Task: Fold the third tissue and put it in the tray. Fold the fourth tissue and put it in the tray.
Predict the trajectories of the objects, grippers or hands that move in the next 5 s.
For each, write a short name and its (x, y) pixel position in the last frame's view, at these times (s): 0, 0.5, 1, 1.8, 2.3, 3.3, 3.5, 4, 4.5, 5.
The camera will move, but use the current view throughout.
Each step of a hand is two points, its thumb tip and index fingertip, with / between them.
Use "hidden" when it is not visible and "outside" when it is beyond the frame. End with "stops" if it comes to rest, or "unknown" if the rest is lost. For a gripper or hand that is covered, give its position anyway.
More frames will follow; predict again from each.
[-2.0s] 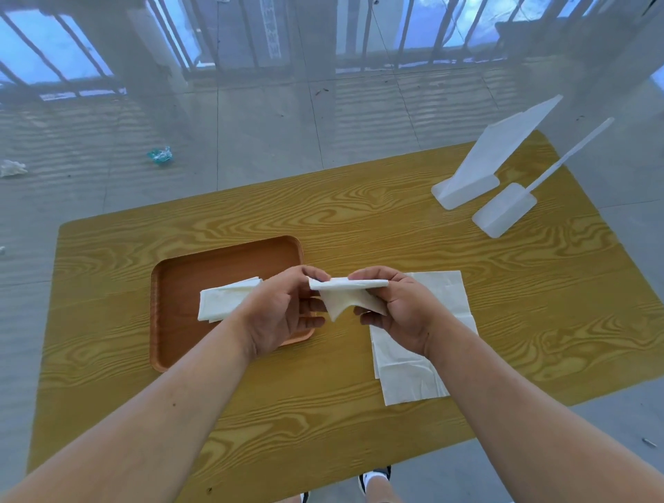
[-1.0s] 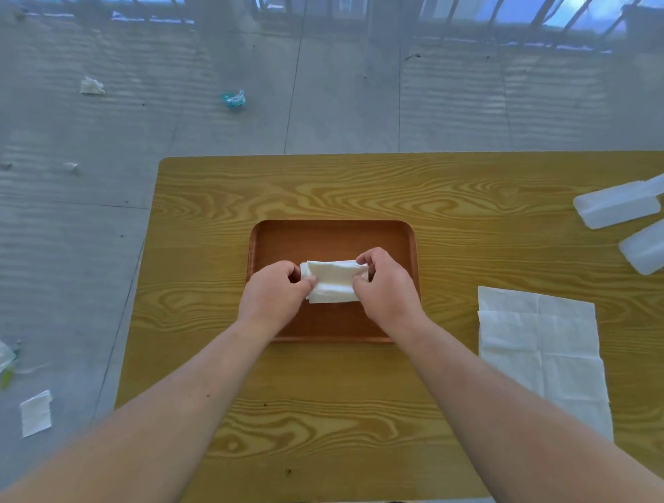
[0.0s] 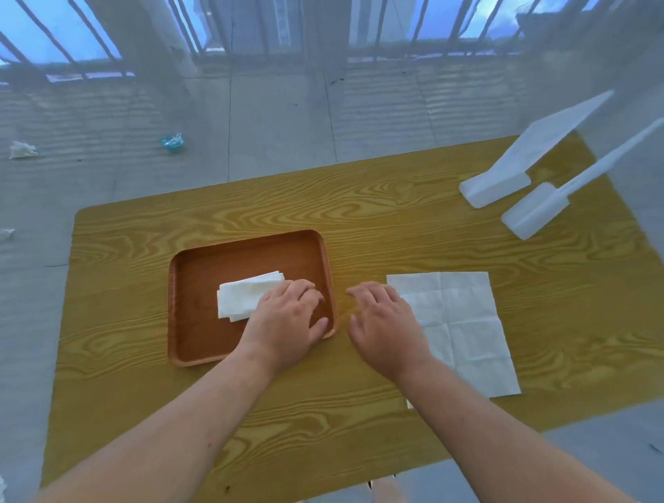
white paper tissue: (453, 332) (453, 332) (452, 342) (457, 303) (377, 274) (380, 291) (381, 301) (379, 303) (392, 301) (389, 293)
left hand: (326, 316)/(319, 296) (431, 325)/(417, 301) (451, 299)/(435, 290) (438, 254)/(460, 270) (346, 247)/(346, 255) (324, 286)/(343, 280) (328, 267)/(348, 275) (360, 259)/(367, 237) (390, 298)/(357, 267) (388, 304)/(378, 277)
right hand: (354, 317)/(351, 291) (504, 356)/(524, 347) (499, 368)/(520, 366) (517, 303)/(493, 315) (407, 279)/(396, 272) (430, 291)/(416, 278) (445, 304)/(419, 287) (404, 311)/(401, 311) (412, 286)/(405, 283) (403, 295)/(419, 237)

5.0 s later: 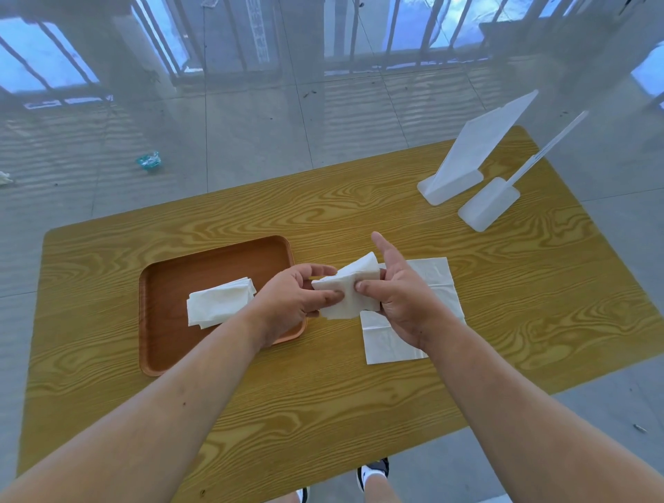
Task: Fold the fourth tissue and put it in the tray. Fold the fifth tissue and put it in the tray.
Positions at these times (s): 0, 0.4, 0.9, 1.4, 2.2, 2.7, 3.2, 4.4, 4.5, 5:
white paper tissue: (348, 288) (355, 292) (348, 287) (340, 287) (261, 288) (221, 302) stops
white paper tissue: (420, 290) (420, 290) (420, 290) (420, 290) (420, 290) (420, 290) (420, 290) (454, 306) (456, 304) (441, 302)
left hand: (344, 298)/(337, 274) (334, 278)/(330, 277) (339, 275)/(336, 279) (330, 273)/(337, 277) (244, 298)/(239, 271) (198, 299)/(190, 312) (205, 309)/(201, 299) (399, 326)/(381, 318) (388, 310)/(377, 302) (378, 294)/(372, 291)
right hand: (358, 289)/(373, 234) (370, 277)/(362, 275) (359, 276)/(358, 267) (355, 265)/(347, 264) (274, 283)/(271, 269) (235, 292)/(241, 297) (231, 305)/(230, 293) (440, 338)/(434, 321) (442, 334)/(436, 318) (439, 315)/(438, 317)

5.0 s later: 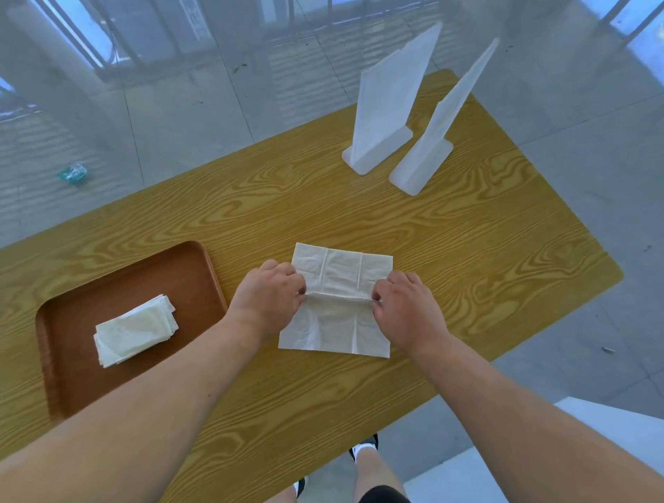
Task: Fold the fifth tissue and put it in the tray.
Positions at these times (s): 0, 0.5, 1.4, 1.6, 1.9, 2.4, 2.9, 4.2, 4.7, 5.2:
white paper tissue: (338, 299) (329, 281) (304, 292) (293, 294) (291, 287) (291, 283) (290, 279) (160, 315) (124, 330) (139, 330)
left hand: (307, 287)/(303, 284) (284, 269)/(296, 277) (274, 281)/(260, 247) (285, 298)/(284, 254) (275, 293)/(277, 256) (274, 282)/(268, 261) (253, 268)/(255, 267) (120, 328)/(113, 320) (84, 343)/(64, 325) (132, 366)/(130, 329)
right hand: (376, 296)/(377, 298) (380, 248)/(394, 232) (315, 286)/(330, 238) (302, 287)/(299, 239) (306, 280)/(300, 239) (302, 275)/(294, 252) (290, 278)/(290, 277) (170, 312)/(166, 305) (139, 320)/(143, 299) (140, 346)/(143, 334)

